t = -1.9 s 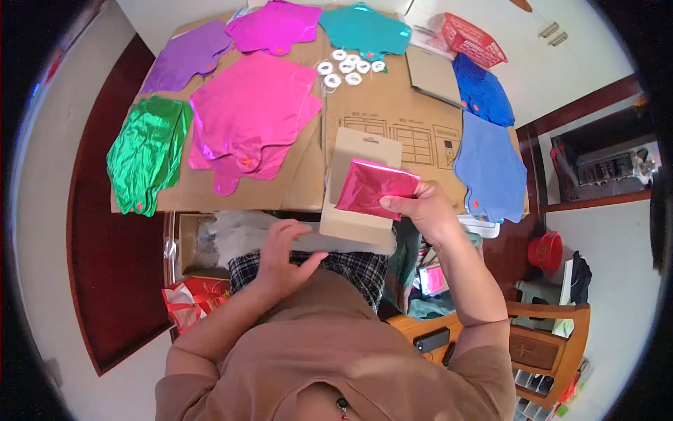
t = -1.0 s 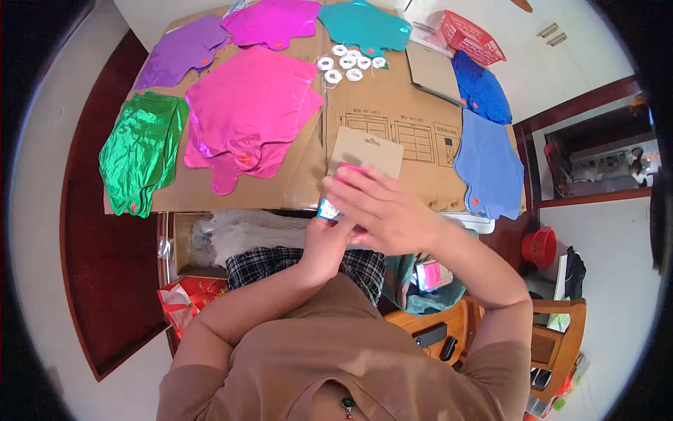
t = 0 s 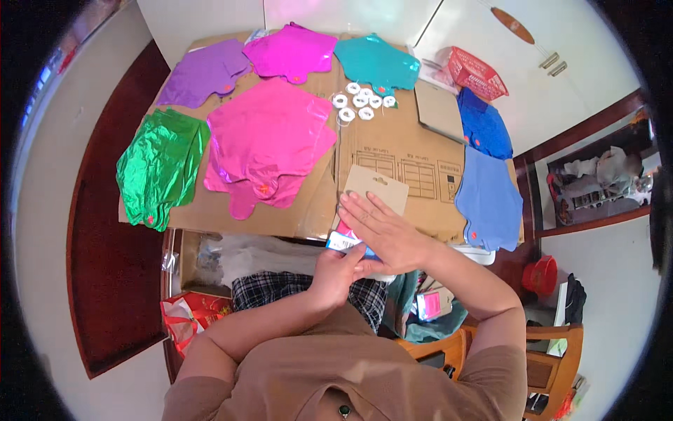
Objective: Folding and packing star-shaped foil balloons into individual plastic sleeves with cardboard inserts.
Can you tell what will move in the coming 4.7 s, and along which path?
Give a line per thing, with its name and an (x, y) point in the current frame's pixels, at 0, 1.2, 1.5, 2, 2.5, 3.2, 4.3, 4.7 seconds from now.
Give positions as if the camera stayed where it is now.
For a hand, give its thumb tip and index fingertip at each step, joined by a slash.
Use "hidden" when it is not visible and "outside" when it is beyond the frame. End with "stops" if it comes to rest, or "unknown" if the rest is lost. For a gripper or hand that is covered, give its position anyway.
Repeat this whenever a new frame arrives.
folded pink foil balloon: (357, 225) (368, 245) (365, 241) (365, 235) (364, 234) (352, 250) (343, 255) (359, 250)
cardboard insert with blue barcode flap: (368, 213) (366, 229) (363, 227) (364, 225) (367, 221) (358, 236) (348, 242) (364, 237)
clear plastic sleeve: hidden hidden hidden hidden hidden (417, 77) (392, 165) (399, 164)
left hand: (362, 245)/(366, 236) (353, 258)/(362, 254) (351, 258)/(360, 253) (353, 254)/(358, 248) (352, 251)/(356, 244) (342, 264)/(343, 265) (332, 275)/(339, 273) (350, 272)/(356, 265)
right hand: (357, 269)/(346, 209) (382, 235)/(376, 231) (380, 232)/(370, 235) (373, 231)/(371, 223) (375, 207)/(381, 192) (426, 79)/(430, 77) (413, 207)/(416, 210) (369, 262)/(364, 256)

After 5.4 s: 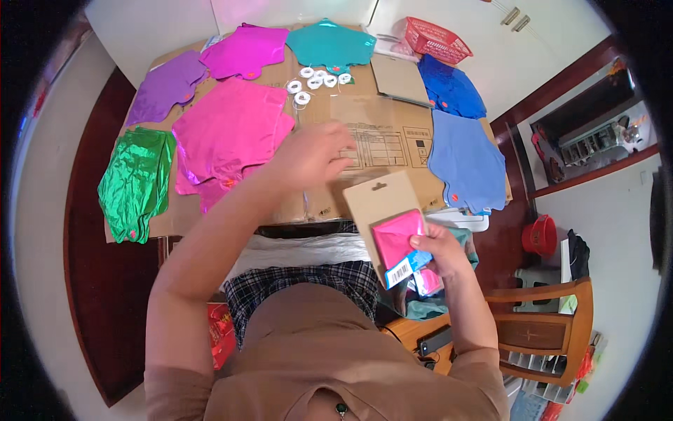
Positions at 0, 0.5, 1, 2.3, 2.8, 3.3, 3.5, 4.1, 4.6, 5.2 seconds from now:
folded pink foil balloon: (401, 238) (380, 222) (369, 224) (343, 232) (341, 229) (340, 235) (341, 237) (344, 226) (341, 233) (342, 236)
cardboard insert with blue barcode flap: (389, 224) (371, 211) (367, 212) (341, 221) (339, 218) (336, 220) (337, 221) (342, 216) (340, 222) (340, 225)
clear plastic sleeve: (357, 135) (355, 133) (344, 153) (331, 167) (332, 162) (326, 175) (327, 165) (331, 168) (331, 171) (333, 173)
left hand: (348, 159)/(344, 152) (345, 168)/(342, 161) (339, 196)/(347, 185) (326, 208)/(328, 199) (326, 210)/(330, 194) (317, 185)/(318, 170) (318, 191)/(320, 177) (335, 211)/(336, 203) (330, 212)/(325, 208) (333, 216)/(328, 208)
right hand: (411, 239)/(404, 229) (395, 219)/(390, 220) (382, 227)/(376, 221) (354, 234)/(350, 228) (351, 233)/(347, 228) (353, 236)/(347, 232) (352, 238)/(347, 233) (353, 229)/(349, 225) (352, 236)/(351, 229) (352, 240)/(351, 230)

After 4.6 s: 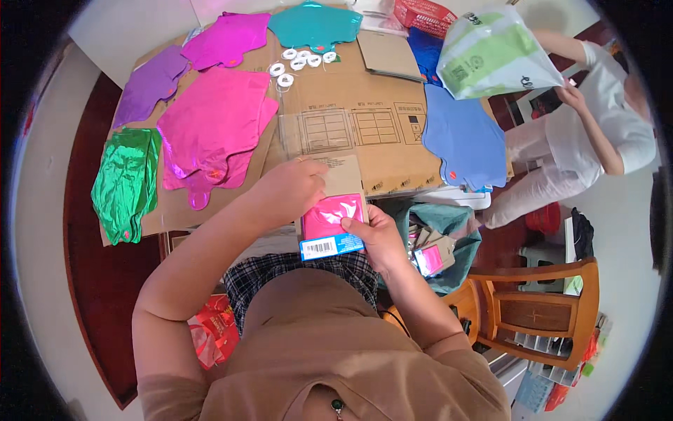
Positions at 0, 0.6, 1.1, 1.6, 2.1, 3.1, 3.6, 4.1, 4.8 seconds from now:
folded pink foil balloon: (333, 217) (334, 220) (333, 223) (333, 218) (332, 217) (331, 206) (329, 202) (321, 199) (334, 195)
cardboard insert with blue barcode flap: (331, 205) (332, 208) (330, 212) (330, 208) (328, 205) (326, 200) (325, 194) (323, 191) (330, 189)
left hand: (320, 195)/(315, 192) (323, 199)/(318, 191) (317, 207)/(315, 200) (328, 194)/(327, 184) (317, 201)/(319, 190) (301, 210)/(316, 187) (308, 230)/(311, 223) (312, 209)/(319, 205) (307, 202)/(324, 204)
right hand: (344, 220)/(344, 212) (345, 223)/(344, 213) (344, 226)/(342, 215) (340, 220)/(339, 213) (339, 216)/(338, 211) (343, 204)/(340, 205) (343, 203)/(341, 208) (344, 241)/(336, 200) (365, 213)/(343, 191)

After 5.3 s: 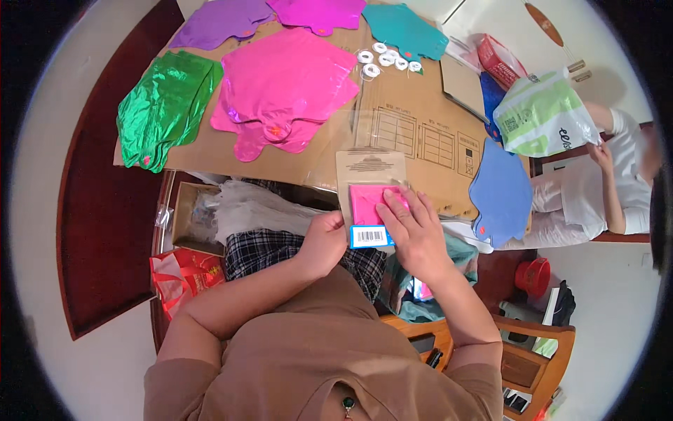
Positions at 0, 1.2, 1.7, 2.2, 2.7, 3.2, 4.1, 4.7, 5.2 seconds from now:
folded pink foil balloon: (375, 206) (356, 181) (354, 171) (362, 181) (369, 189) (364, 186) (377, 183) (381, 175) (384, 173)
cardboard insert with blue barcode flap: (372, 199) (352, 176) (350, 166) (359, 173) (368, 183) (363, 179) (376, 179) (379, 171) (381, 171)
clear plastic sleeve: (375, 162) (352, 158) (349, 151) (361, 160) (372, 170) (369, 164) (382, 165) stops
left hand: (361, 221)/(369, 216) (341, 219)/(349, 213) (331, 213)/(342, 204) (333, 208)/(342, 206) (336, 211)/(344, 214) (328, 203)/(335, 209) (354, 206)/(366, 192) (368, 205)/(373, 195) (385, 208)/(391, 199)
right hand: (397, 232)/(384, 205) (367, 228)/(358, 197) (361, 219)/(353, 188) (387, 210)/(402, 189) (386, 217)/(388, 210) (382, 215)/(382, 211) (389, 213)/(390, 209) stops

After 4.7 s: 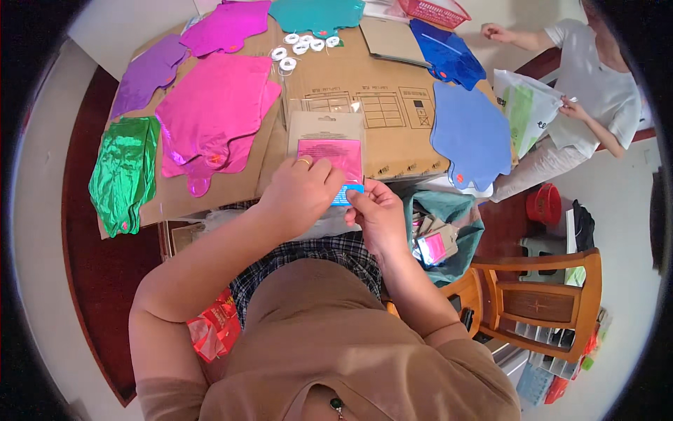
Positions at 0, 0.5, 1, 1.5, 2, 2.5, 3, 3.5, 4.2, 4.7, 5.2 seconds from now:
clear plastic sleeve: (326, 148) (329, 147) (330, 145) (332, 147) (334, 147) (336, 143) (331, 152) (326, 161) (322, 163) (322, 169) (326, 168)
left hand: (324, 195)/(325, 183) (343, 192)/(345, 181) (344, 189)/(346, 180) (344, 195)/(347, 185) (346, 189)/(359, 175) (346, 193)/(346, 186) (299, 197)/(307, 172) (310, 213)/(320, 205) (313, 210)/(320, 203) (322, 218)/(330, 222) (306, 119)/(303, 124)
right hand: (350, 190)/(351, 186) (351, 191)/(352, 187) (350, 190)/(351, 185) (352, 193)/(353, 190) (360, 191)/(355, 184) (360, 187)/(355, 184) (370, 185)/(363, 185) (370, 196)/(362, 196) (361, 196)/(351, 198) (358, 200)/(352, 195) (363, 199)/(359, 190)

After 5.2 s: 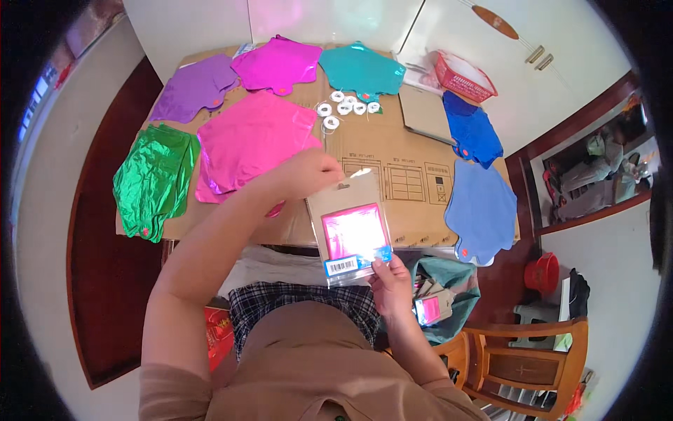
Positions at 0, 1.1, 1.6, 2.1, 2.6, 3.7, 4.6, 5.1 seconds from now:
folded pink foil balloon: (353, 233) (352, 234) (354, 234) (356, 235) (357, 232) (359, 222) (363, 227) (366, 224)
cardboard insert with blue barcode flap: (349, 225) (347, 227) (349, 226) (350, 227) (352, 224) (356, 214) (360, 217) (364, 215)
clear plastic sleeve: (349, 227) (346, 228) (349, 229) (350, 229) (352, 225) (356, 216) (360, 221) (363, 221)
left hand: (341, 179)/(336, 182) (340, 173)/(340, 172) (346, 175)/(344, 181) (347, 175)/(348, 182) (343, 174)/(343, 184) (341, 157)/(345, 166) (348, 160)/(348, 174) (350, 164)/(348, 174)

